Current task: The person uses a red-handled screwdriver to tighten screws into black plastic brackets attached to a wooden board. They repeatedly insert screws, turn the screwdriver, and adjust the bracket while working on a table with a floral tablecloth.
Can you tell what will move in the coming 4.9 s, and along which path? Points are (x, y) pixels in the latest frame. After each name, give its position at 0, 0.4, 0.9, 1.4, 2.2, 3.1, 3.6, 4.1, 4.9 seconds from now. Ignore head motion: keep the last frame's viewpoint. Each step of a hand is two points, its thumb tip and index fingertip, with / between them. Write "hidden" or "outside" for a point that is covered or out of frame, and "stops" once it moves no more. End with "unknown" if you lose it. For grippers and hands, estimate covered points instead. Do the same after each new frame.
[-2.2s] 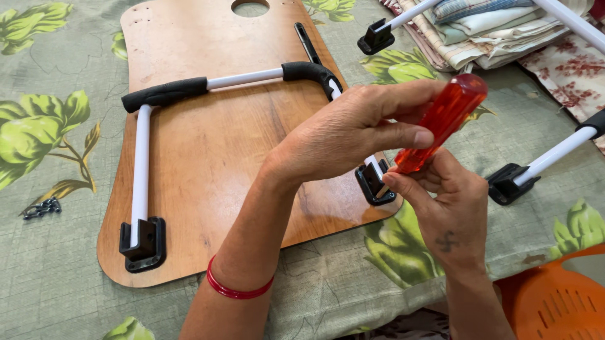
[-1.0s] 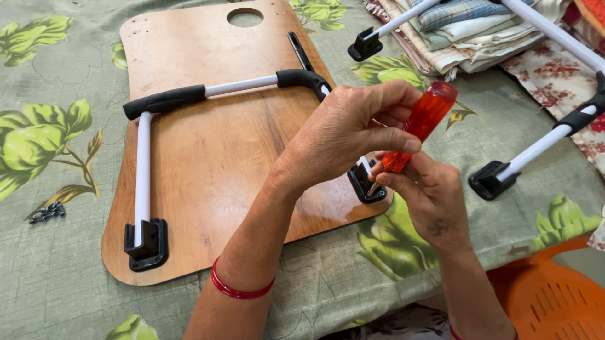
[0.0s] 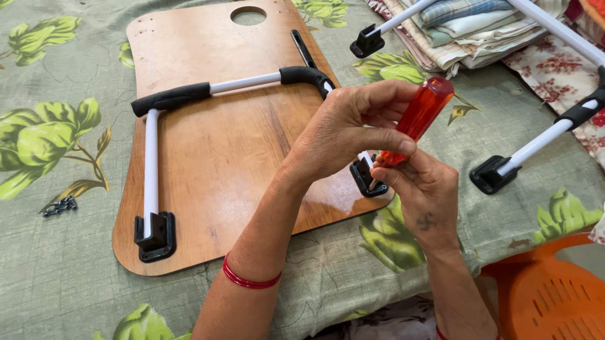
red-handled screwdriver: (410, 129) (414, 122) (421, 127) (415, 118) (407, 116) (418, 115) (419, 117) (412, 108) (418, 117)
left hand: (411, 148)/(422, 99) (429, 143)/(415, 95) (412, 141)/(431, 96) (420, 142)/(421, 101) (423, 145)/(430, 108) (422, 153)/(428, 99) (419, 150)/(424, 102) (417, 144)/(416, 98) (422, 155)/(431, 107)

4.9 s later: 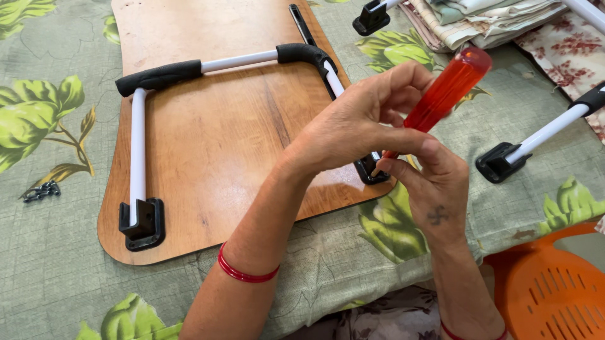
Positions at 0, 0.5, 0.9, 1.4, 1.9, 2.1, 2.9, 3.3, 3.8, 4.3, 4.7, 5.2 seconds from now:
red-handled screwdriver: (432, 106) (430, 103) (435, 102) (445, 105) (447, 114) (437, 104) (439, 112) (433, 104) (446, 115) (441, 108) (445, 111) (447, 111)
left hand: (435, 148)/(447, 95) (429, 148)/(426, 106) (424, 149)/(440, 75) (420, 135)/(451, 71) (429, 145)/(457, 94) (426, 153)/(439, 101) (438, 166)/(453, 105) (430, 161)/(439, 110) (429, 165)/(427, 122) (425, 161)/(441, 94) (422, 153)/(448, 92) (430, 157)/(460, 98)
right hand: (380, 160)/(388, 136) (382, 161)/(389, 135) (384, 162)/(386, 140) (389, 159)/(388, 136) (386, 161)/(388, 139) (382, 163)/(386, 142) (383, 163)/(387, 142) (380, 167)/(384, 144) (381, 165)/(386, 151) (384, 164)/(386, 149) (386, 163)/(387, 147) (389, 160)/(391, 146)

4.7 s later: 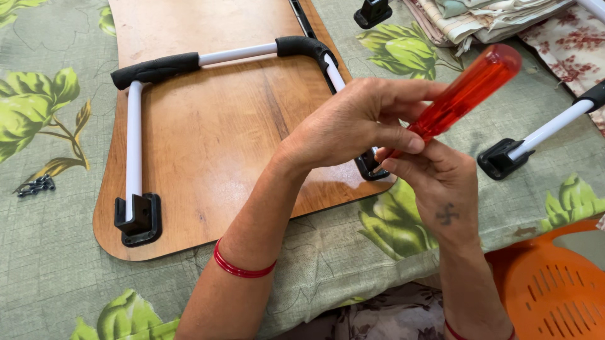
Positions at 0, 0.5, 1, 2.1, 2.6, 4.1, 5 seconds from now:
red-handled screwdriver: (448, 106) (451, 106) (467, 115) (478, 100) (478, 110) (466, 122) (464, 123)
left hand: (425, 150)/(452, 87) (433, 154)/(465, 92) (386, 145)/(390, 129) (368, 158)/(364, 158) (353, 164)/(356, 166) (357, 157)/(355, 161) (359, 159)/(356, 160)
right hand: (388, 160)/(388, 144) (390, 157)/(392, 143) (394, 160)/(397, 143) (404, 153)/(413, 140) (409, 153)/(419, 144) (405, 161)/(415, 150) (405, 162)/(416, 151)

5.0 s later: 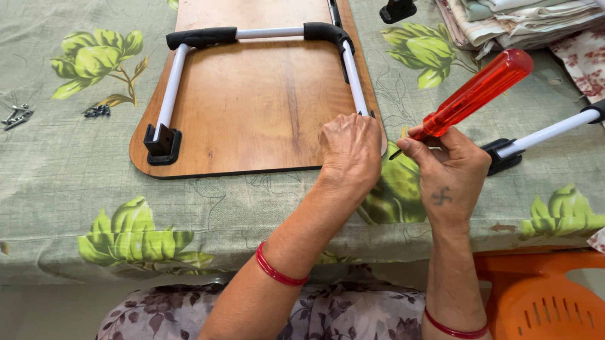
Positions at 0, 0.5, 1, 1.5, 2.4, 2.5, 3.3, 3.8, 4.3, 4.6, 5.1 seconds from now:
red-handled screwdriver: (459, 105) (459, 103) (466, 108) (387, 163) (311, 159) (312, 159) (454, 107) (480, 76) (465, 70) stops
left hand: (366, 139)/(364, 141) (368, 141)/(366, 148) (383, 135)/(365, 146) (247, 111)/(245, 127) (101, 106)/(102, 111) (100, 107)/(103, 110) (328, 98)/(325, 92) (509, 96)/(546, 31) (478, 90)/(497, 41) (482, 87)/(500, 38) (477, 87)/(495, 44)
right hand: (401, 138)/(413, 129) (400, 138)/(412, 129) (403, 140)/(413, 130) (328, 142)/(340, 129) (261, 155)/(264, 143) (261, 155)/(264, 143) (395, 121)/(413, 111) (413, 125)/(422, 113) (402, 120)/(420, 105) (405, 117)/(420, 106) (399, 121)/(421, 112)

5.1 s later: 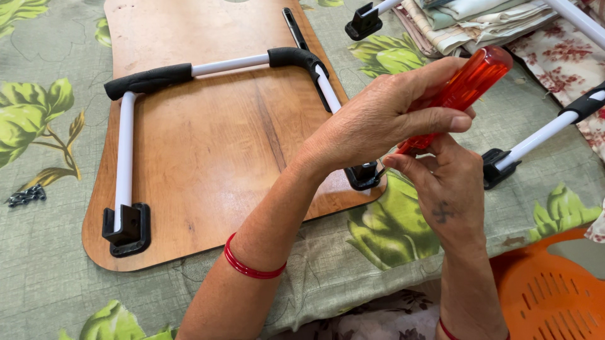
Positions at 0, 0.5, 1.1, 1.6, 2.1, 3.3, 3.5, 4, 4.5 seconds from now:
red-handled screwdriver: (446, 102) (445, 107) (444, 112) (443, 116) (439, 116) (424, 101) (427, 101) (435, 106) (445, 110)
left hand: (466, 125)/(474, 77) (442, 124)/(466, 79) (441, 129)/(464, 90) (439, 137)/(474, 86) (435, 140)/(467, 87) (442, 129)/(435, 72) (452, 128)/(438, 75) (448, 132)/(457, 73) (447, 123)/(471, 65)
right hand: (385, 158)/(404, 144) (391, 160)/(397, 146) (401, 147)/(413, 123) (399, 149)/(404, 137) (397, 153)/(402, 138) (393, 155)/(393, 133) (387, 159)/(392, 144) stops

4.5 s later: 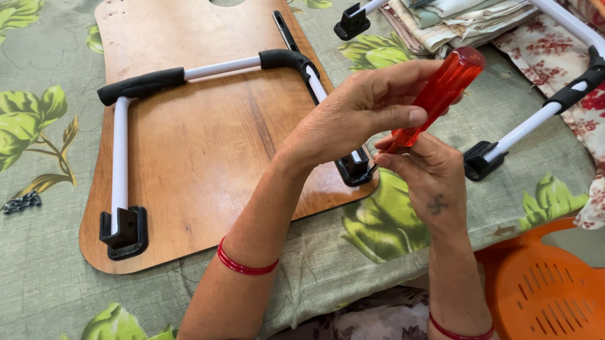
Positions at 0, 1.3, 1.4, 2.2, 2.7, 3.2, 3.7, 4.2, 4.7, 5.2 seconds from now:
red-handled screwdriver: (428, 106) (430, 105) (428, 102) (419, 100) (429, 99) (436, 107) (431, 101) (426, 98) (423, 91) (422, 95)
left hand: (430, 118)/(451, 62) (425, 123)/(447, 74) (423, 125)/(440, 75) (425, 135)/(436, 85) (421, 133)/(438, 82) (421, 136)/(445, 92) (430, 141)/(443, 86) (429, 141)/(434, 95) (423, 136)/(423, 92) (419, 140)/(433, 83)
right hand: (379, 157)/(382, 140) (382, 156)/(387, 137) (385, 154)/(389, 134) (383, 153)/(384, 136) (389, 150)/(392, 131) (387, 153)/(391, 133) (381, 154)/(388, 133) (381, 151)/(387, 130) (377, 157)/(380, 138) (383, 151)/(384, 133)

